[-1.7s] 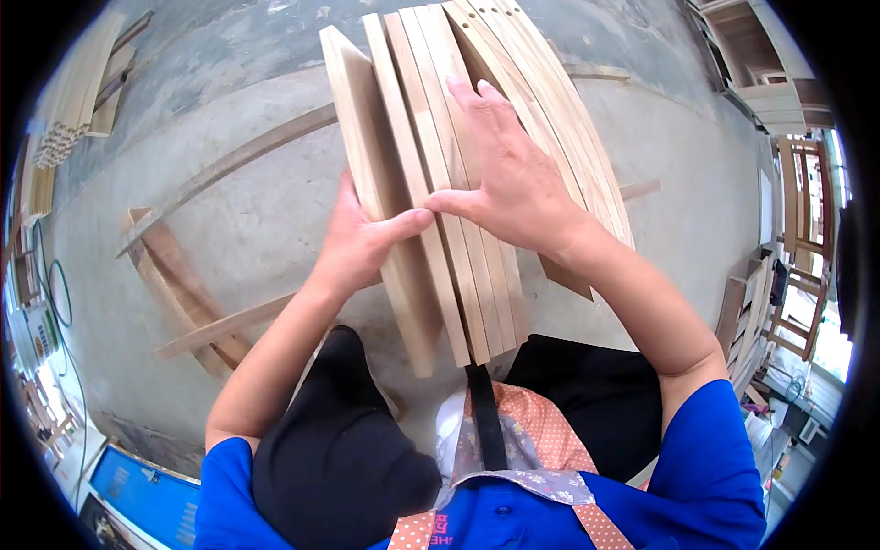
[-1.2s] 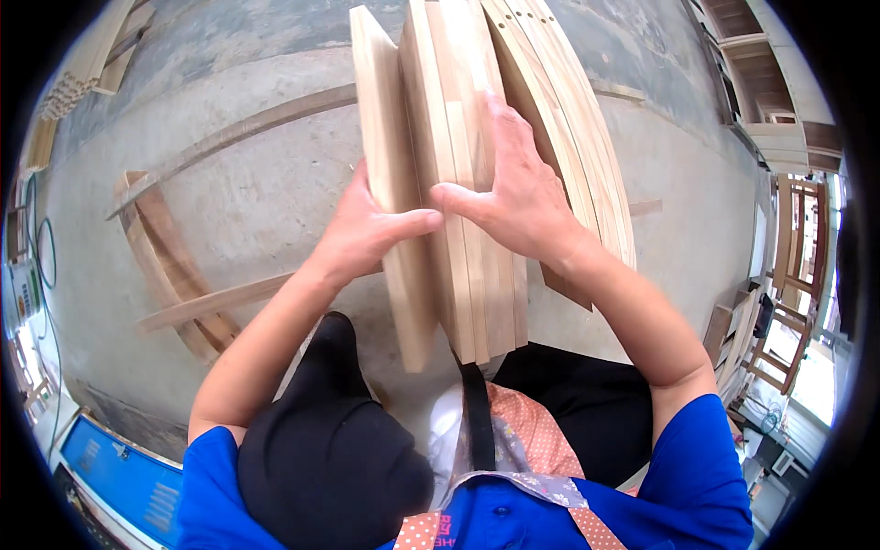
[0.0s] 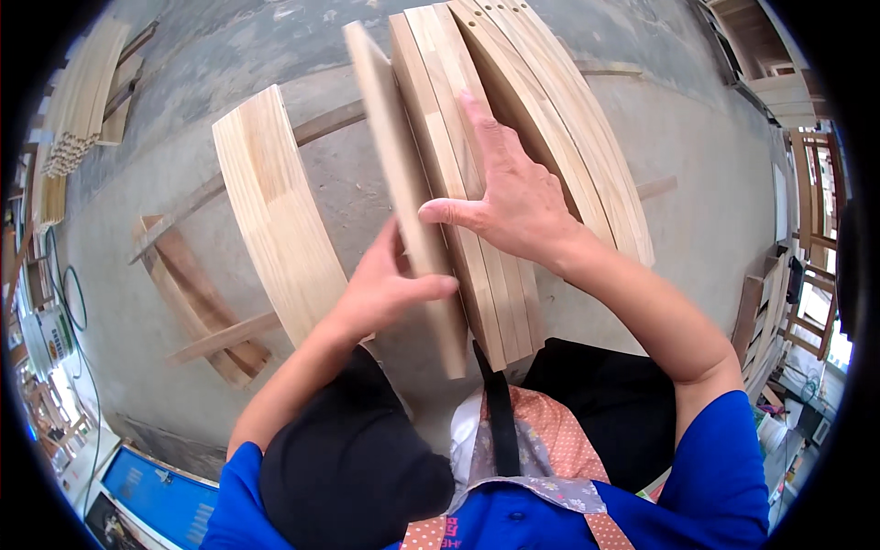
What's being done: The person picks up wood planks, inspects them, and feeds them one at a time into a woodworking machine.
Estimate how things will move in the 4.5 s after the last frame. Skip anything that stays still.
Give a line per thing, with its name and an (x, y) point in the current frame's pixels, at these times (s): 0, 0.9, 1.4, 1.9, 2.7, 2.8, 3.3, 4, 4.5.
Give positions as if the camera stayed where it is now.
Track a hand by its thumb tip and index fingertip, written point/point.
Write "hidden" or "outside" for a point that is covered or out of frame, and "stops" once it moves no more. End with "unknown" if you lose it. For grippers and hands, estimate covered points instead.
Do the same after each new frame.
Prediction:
pale wood plank: (411, 199) (287, 227) (281, 217) (281, 217) hidden hidden hidden hidden hidden
pale wood plank with yellow sticker: (448, 186) (448, 186) (437, 185) (406, 202) (280, 238) (281, 232) (286, 206) (286, 206) hidden
pale wood plank: (469, 181) (469, 181) (469, 181) (469, 181) (469, 181) (469, 181) (469, 181) (396, 203) (296, 209)
left hand: (452, 278)/(426, 214) (292, 271)/(290, 247) (481, 240)/(431, 172) (433, 235)/(435, 199) (266, 230)/(259, 209) (260, 224)/(248, 207) (473, 218)/(424, 168) (382, 213)/(376, 192) (275, 200)/(228, 175)
right hand: (427, 216)/(474, 99) (450, 203)/(474, 95) (456, 167)/(467, 98) (472, 162)/(470, 97) (480, 156)/(473, 95) (481, 154)/(475, 91) (472, 164)/(496, 96) stops

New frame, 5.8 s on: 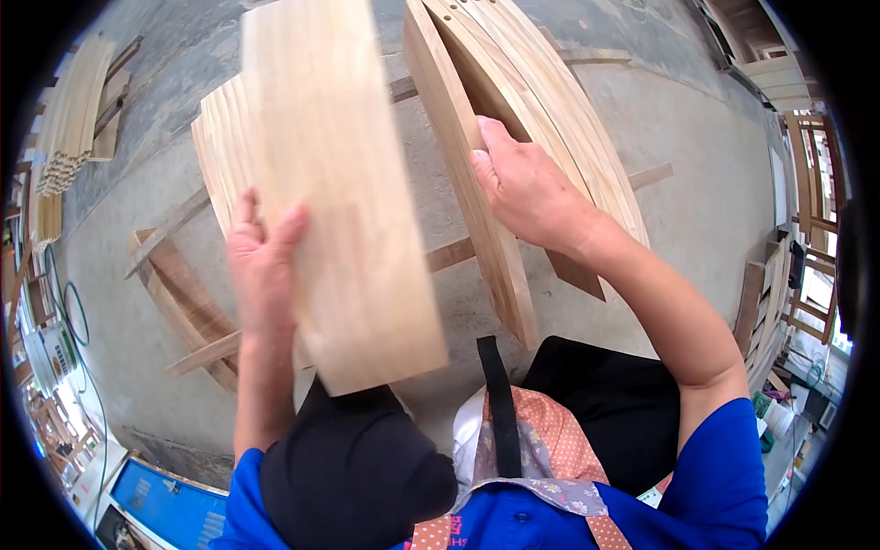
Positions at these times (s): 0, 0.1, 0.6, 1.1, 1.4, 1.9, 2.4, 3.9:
pale wood plank: (337, 199) (283, 217) (244, 192) stops
two-tone brownish wood plank: (470, 186) (464, 186) (454, 193) (362, 208) (341, 183) (344, 180) (330, 196) (519, 134)
wood plank with drilled hole: (529, 137) (529, 137) (529, 137) (529, 137) (529, 137) (529, 137) (529, 137) (497, 157)
wood plank with drilled hole: hidden hidden hidden (530, 117) (530, 117) (530, 117) (530, 117) (470, 169)
wood plank with drilled hole: hidden hidden hidden (545, 113) (545, 113) (545, 113) (545, 113) (460, 178)
wood plank with drilled hole: hidden hidden hidden (561, 109) (561, 109) (561, 109) (561, 109) (450, 186)
wood plank with drilled hole: hidden hidden hidden (576, 105) (576, 105) (576, 105) (576, 105) (441, 197)
left hand: (302, 202)/(286, 175) (255, 224)/(239, 194) (436, 238)/(396, 181) (360, 230)/(407, 175) (274, 231)/(360, 169) (277, 217)/(338, 177) (286, 201)/(314, 183) (442, 125)/(435, 132)
right hand: (479, 154)/(490, 150) (474, 153)/(486, 151) (488, 135)/(499, 140) (403, 236)/(385, 164) (414, 221)/(412, 172) (415, 213)/(408, 177) (393, 217)/(394, 178) (481, 190)/(529, 115)

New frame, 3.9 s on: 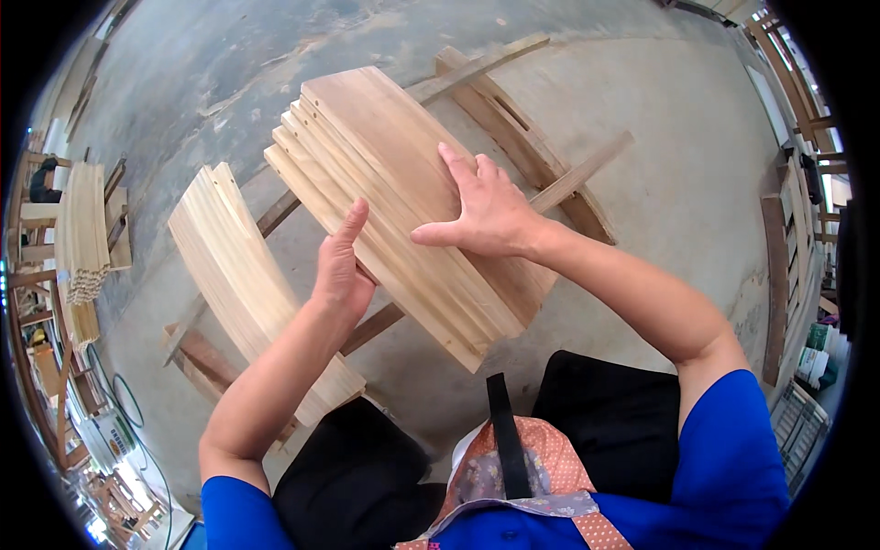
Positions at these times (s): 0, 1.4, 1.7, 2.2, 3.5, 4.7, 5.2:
two-tone brownish wood plank: (429, 179) (529, 112) (529, 112) (529, 112) (529, 112) (529, 112) (559, 121)
wood plank with drilled hole: (406, 213) (458, 172) (449, 169) (512, 146) (475, 145) (432, 202) (432, 202)
wood plank with drilled hole: (395, 228) (420, 203) (418, 208) (435, 188) (449, 177) (422, 210) (422, 210)
wood plank with drilled hole: (385, 241) (400, 222) (398, 221) (403, 216) (436, 188) (411, 218) (411, 218)
wood plank with drilled hole: (375, 252) (385, 239) (385, 242) (387, 237) (426, 199) (400, 225) (400, 225)
wood plank with drilled hole: (366, 265) (370, 259) (369, 262) (372, 256) (415, 211) (388, 235) (388, 235)
left hand: (360, 196)/(372, 195) (361, 208)/(369, 208) (364, 207)/(371, 206) (367, 208)/(374, 205) (420, 180)/(419, 174) (409, 201)/(394, 134) (412, 210)/(406, 153)
right hand: (417, 241)/(454, 146) (472, 182)/(497, 106) (439, 214)/(475, 136) (525, 116)/(491, 132) (472, 166)/(464, 128) (426, 187)/(431, 129) (601, 94)/(526, 96)

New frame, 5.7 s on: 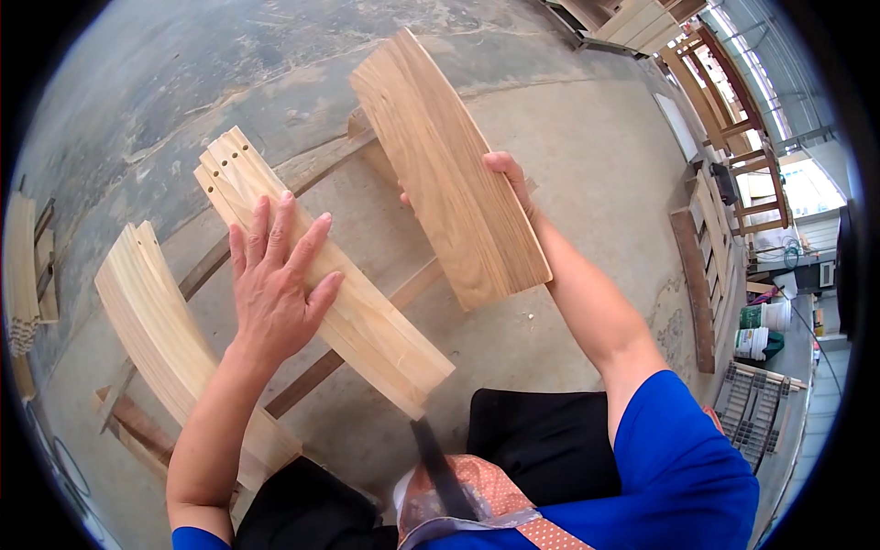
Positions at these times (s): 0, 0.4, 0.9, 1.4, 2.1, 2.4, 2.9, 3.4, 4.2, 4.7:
two-tone brownish wood plank: (447, 179) (433, 173) (425, 187) (433, 193) (407, 208) (365, 233) (404, 219) (473, 185) (461, 183) (461, 183)
wood plank with drilled hole: (345, 265) (345, 265) (345, 265) (345, 265) (345, 265) (345, 265) (345, 265) (345, 265) (372, 238) (386, 226)
left hand: (327, 275)/(321, 219) (328, 275)/(320, 220) (332, 273)/(321, 222) (329, 273)/(321, 218) (324, 273)/(318, 219) (331, 272)/(324, 218) (324, 274)/(320, 220) (329, 274)/(325, 218) (323, 275)/(301, 214) unknown
right hand: (496, 153)/(421, 152) (446, 180)/(421, 155) (452, 179)/(420, 181) (460, 182)/(416, 192) (434, 199)/(405, 165) (398, 226)/(373, 189) (431, 188)/(421, 175) (487, 173)/(501, 154) (396, 227)/(381, 221) (420, 203)/(411, 194)

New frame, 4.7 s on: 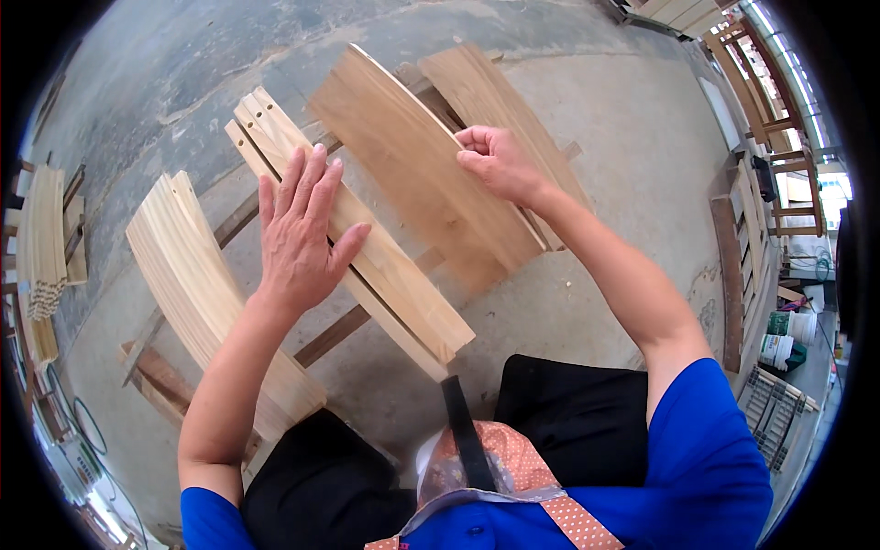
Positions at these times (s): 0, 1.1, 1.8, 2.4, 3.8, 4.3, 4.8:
wood plank with drilled hole: (424, 176) (434, 136) (441, 234) stops
wood plank with drilled hole: (367, 223) (367, 223) (367, 223) (425, 182) (406, 166) stops
wood plank with drilled hole: (356, 231) (356, 231) (356, 231) (356, 231) (343, 224) (400, 181) (407, 149)
wood plank with drilled hole: (345, 239) (345, 239) (345, 239) (345, 239) (345, 239) (321, 250) (327, 251)
wood plank with drilled hole: (330, 254) (330, 254) (330, 254) (330, 254) (330, 254) (295, 273) (297, 277)
right hand: (458, 155)/(450, 147) (458, 152)/(457, 131) (364, 242)/(375, 202) (470, 161)/(402, 170) (364, 257)/(371, 218) (493, 149)/(398, 186) (444, 201)/(463, 129)

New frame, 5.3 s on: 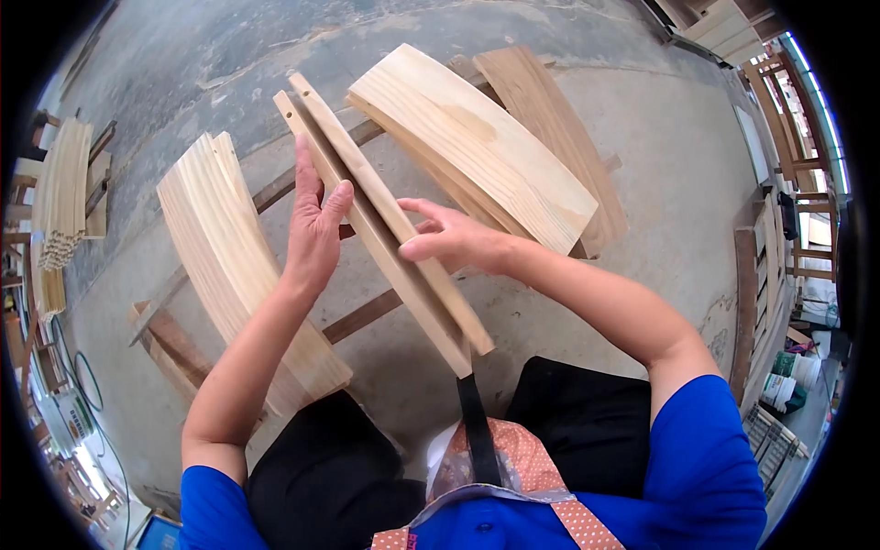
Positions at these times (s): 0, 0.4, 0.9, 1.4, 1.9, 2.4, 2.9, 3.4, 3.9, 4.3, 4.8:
pale wood plank: (228, 268) (228, 268) (228, 268) (228, 268) (228, 268) (228, 268) (228, 268) (217, 226) (174, 270) hidden hidden
two-tone brownish wood plank: (557, 135) (557, 135) (557, 135) (557, 135) (585, 137) (553, 83) (427, 78) (385, 50) hidden hidden hidden
wood plank with drilled hole: (389, 213) (480, 176) (461, 138) (479, 146) hidden hidden hidden hidden hidden hidden hidden
wood plank with drilled hole: (370, 234) (371, 239) (366, 237) (358, 200) (492, 159) stops
left hand: (346, 183)/(308, 141) (326, 195)/(294, 139) (317, 209)/(289, 150) (256, 152)/(253, 112) (393, 196)/(393, 169) (269, 319)/(199, 288) (294, 315)/(228, 261) (312, 323)/(239, 261) (283, 326)/(210, 261) unknown
right hand: (404, 252)/(402, 213) (559, 151)/(454, 160) (497, 188)/(515, 120) (577, 137)/(599, 123) (575, 140)/(577, 148) (625, 79)/(629, 75) (568, 144)/(564, 123) (571, 160)/(567, 143) (581, 149)/(584, 146) (780, 456)/(786, 426) (787, 301)/(777, 257)

